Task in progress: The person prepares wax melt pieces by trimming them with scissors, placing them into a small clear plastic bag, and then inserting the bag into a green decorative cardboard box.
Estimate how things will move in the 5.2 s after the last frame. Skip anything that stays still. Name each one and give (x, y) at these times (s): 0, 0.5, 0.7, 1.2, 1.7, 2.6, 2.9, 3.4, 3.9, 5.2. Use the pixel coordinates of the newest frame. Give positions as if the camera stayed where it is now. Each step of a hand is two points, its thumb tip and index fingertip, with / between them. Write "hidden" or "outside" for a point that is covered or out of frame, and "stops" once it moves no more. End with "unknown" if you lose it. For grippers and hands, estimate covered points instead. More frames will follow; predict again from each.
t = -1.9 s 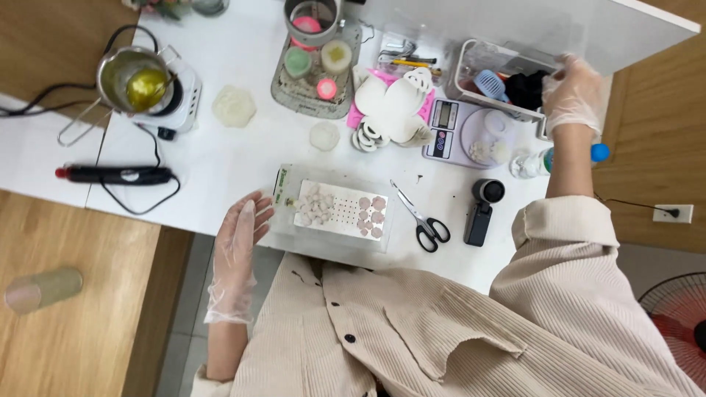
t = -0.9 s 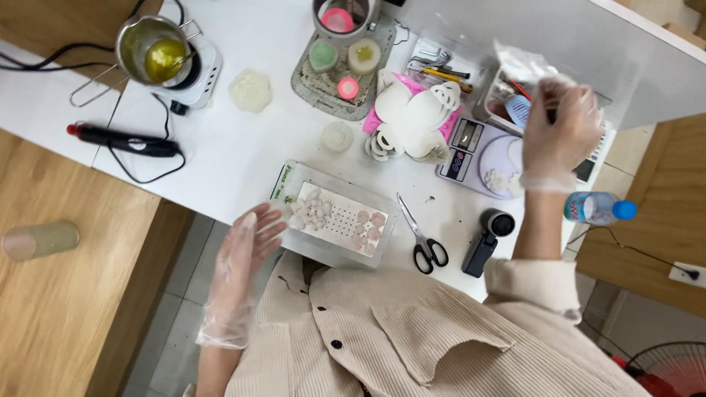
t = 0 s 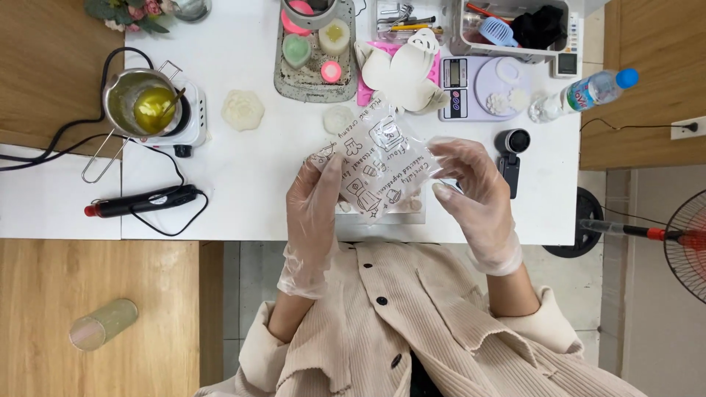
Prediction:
small clear printed plastic bag: (375, 160) (373, 154) (373, 152) (379, 161) (389, 173) (394, 183) (399, 192) (363, 171) (334, 175) (304, 183)
left hand: (335, 160)/(348, 153) (336, 158)/(347, 152) (328, 157)/(341, 146) (329, 159)/(341, 147) (344, 165)/(354, 156) (356, 167)/(366, 159) (363, 176)/(370, 163) (373, 210)/(378, 186) (352, 214)/(339, 182) (315, 226)/(293, 203)
right hand: (437, 190)/(441, 150) (433, 190)/(444, 165) (438, 187)/(450, 171) (442, 197)/(458, 178) (446, 209)/(453, 193) (457, 230)/(465, 205) (449, 231)/(452, 211) (424, 214)/(413, 196) (408, 181)/(427, 146) (338, 190)/(333, 150)

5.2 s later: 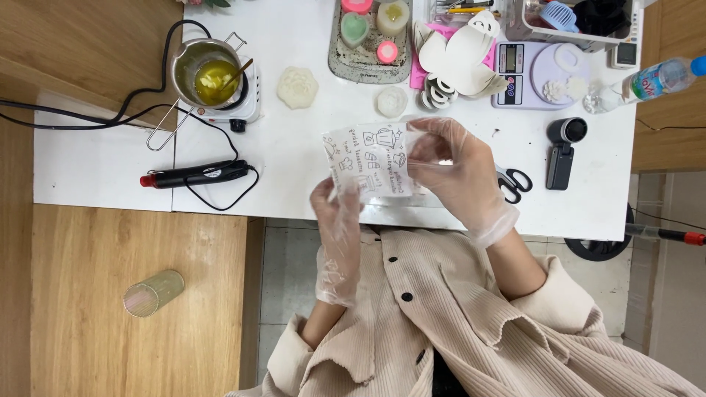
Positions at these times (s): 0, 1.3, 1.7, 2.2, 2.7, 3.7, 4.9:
small clear printed plastic bag: (370, 161) (388, 172) (370, 176) (394, 194) (378, 190) (326, 171) (320, 148)
bunch of white wax melt pieces: hidden hidden (432, 154) (432, 154) (432, 154) (411, 162) (399, 169)
left hand: (368, 207)/(350, 182) (348, 149)/(362, 111) (323, 153)/(342, 124) (347, 151)/(366, 124) (333, 165)/(351, 133) (289, 152)/(309, 138) (277, 129)/(298, 107)
right hand: (411, 167)/(411, 126) (393, 224)/(402, 189) (393, 218)/(387, 195) (383, 214)/(380, 186) (365, 219)/(348, 186) (398, 194)/(430, 137) (406, 165)/(400, 152)

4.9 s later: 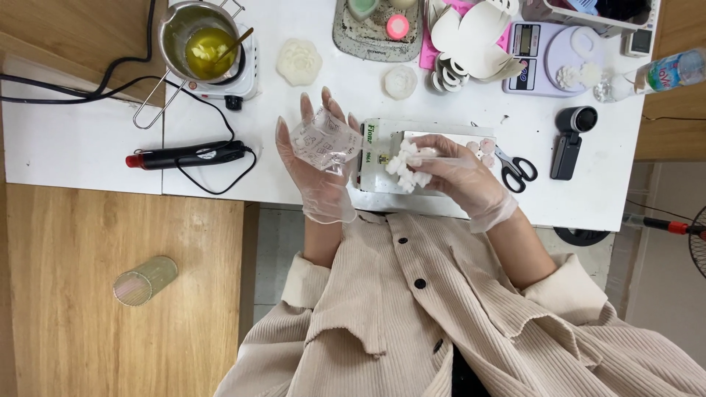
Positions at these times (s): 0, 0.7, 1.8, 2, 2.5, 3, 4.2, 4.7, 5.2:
small clear printed plastic bag: (325, 141) (341, 136) (376, 147) (384, 150) (390, 163) (454, 215) (498, 183) (504, 195) (503, 159)
bunch of white wax melt pieces: (409, 165) (387, 160) (377, 147) (380, 152) (376, 160) (444, 195) hidden hidden hidden
left hand: (279, 121)/(302, 97) (297, 118)/(313, 85) (329, 118)/(358, 100) (332, 121)/(365, 96) (329, 127)/(373, 84) (396, 136)/(473, 117) (451, 151)/(466, 129) (452, 165)/(472, 156) (504, 164)/(479, 136)
right hand: (416, 161)/(409, 146) (413, 158)/(396, 159) (402, 177)/(416, 163) (408, 181)/(420, 168) (446, 214)/(458, 203) (509, 231)/(536, 228) (553, 158)/(552, 147) (567, 160)/(558, 148) (520, 164)/(538, 107)

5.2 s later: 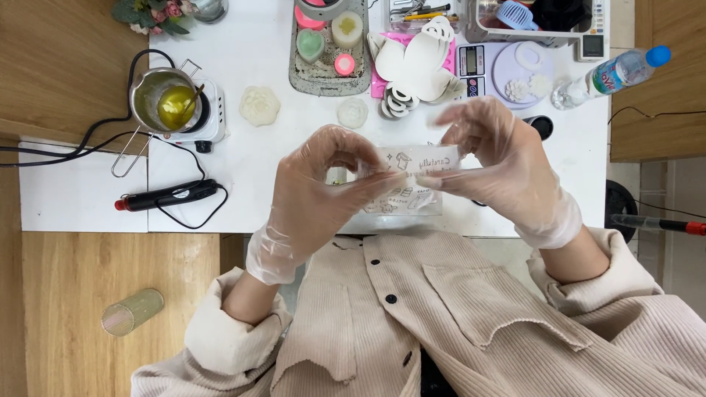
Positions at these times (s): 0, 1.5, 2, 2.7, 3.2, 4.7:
small clear printed plastic bag: (406, 179) (375, 195) (353, 210) (532, 165) (576, 152) (279, 191)
bunch of white wax melt pieces: hidden (373, 189) (351, 200) (529, 162) (572, 148) hidden
green leaf-patterned folding cardboard box: (414, 64) (414, 64) (414, 64) (414, 64) (414, 64) (268, 191)
left hand: (399, 184)/(376, 160) (331, 184)/(351, 160) (332, 224)/(323, 184) (376, 80)/(369, 64) (378, 54)/(371, 32) (257, 215)/(251, 218)
right hand: (428, 182)/(438, 128) (406, 167)/(400, 172) (363, 204)/(365, 184) (561, 160)/(552, 146) (605, 145)/(591, 137) (285, 196)/(286, 177)

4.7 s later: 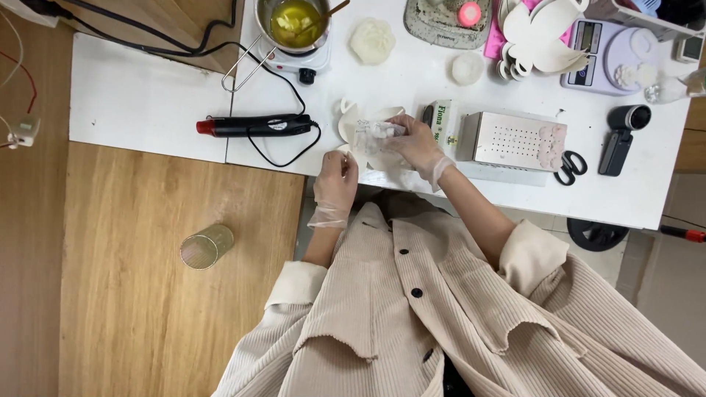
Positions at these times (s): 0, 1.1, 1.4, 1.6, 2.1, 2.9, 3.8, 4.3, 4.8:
green leaf-patterned folding cardboard box: (366, 135) (368, 136) (367, 138) (366, 138) (362, 135) (375, 128) (378, 124) (376, 124) (361, 134)
left hand: (352, 158)/(345, 161) (355, 178)/(347, 148) (361, 169)/(329, 128) (359, 135)/(322, 111) (344, 124)/(336, 128) (355, 125)/(353, 111) (380, 147)/(372, 119) (379, 148)/(366, 111) (359, 161)/(317, 130)
right hand: (386, 143)/(386, 124) (376, 145)/(377, 124) (374, 146)/(372, 121) (378, 141)/(382, 115) (380, 133)/(392, 123) (402, 150)/(394, 142) (388, 138)/(389, 127) (384, 140)/(382, 132) (376, 140)/(374, 128)

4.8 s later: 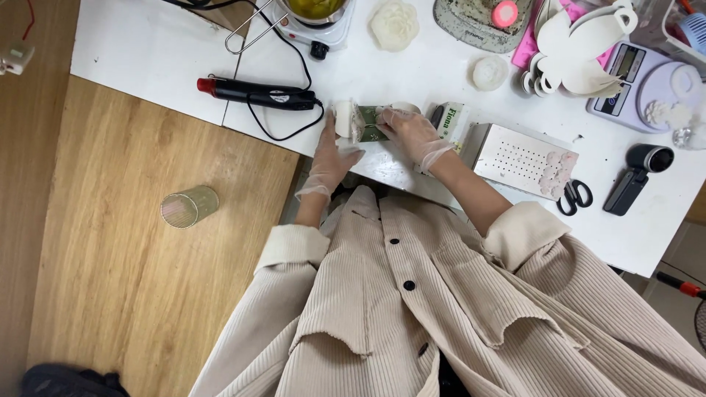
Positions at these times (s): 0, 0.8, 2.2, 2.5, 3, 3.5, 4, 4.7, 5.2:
green leaf-patterned folding cardboard box: (370, 121) (375, 128) (378, 125) (377, 124) (377, 126) (382, 130) (448, 152) (447, 146) (428, 125)
left hand: (361, 148)/(325, 107) (354, 155)/(348, 103) (372, 144)/(353, 85) (368, 141)/(372, 98) (378, 150)/(385, 92) (397, 149)/(385, 87) (457, 182)/(457, 92) (451, 179)/(451, 87) (431, 150)/(408, 72)
right hand: (381, 130)/(382, 117) (383, 135)/(384, 125) (380, 131)/(385, 119) (384, 131)/(390, 119) (387, 130)/(393, 125) (393, 132)/(397, 126) (467, 158)/(483, 149) (472, 173)/(490, 167) (442, 156)/(457, 134)

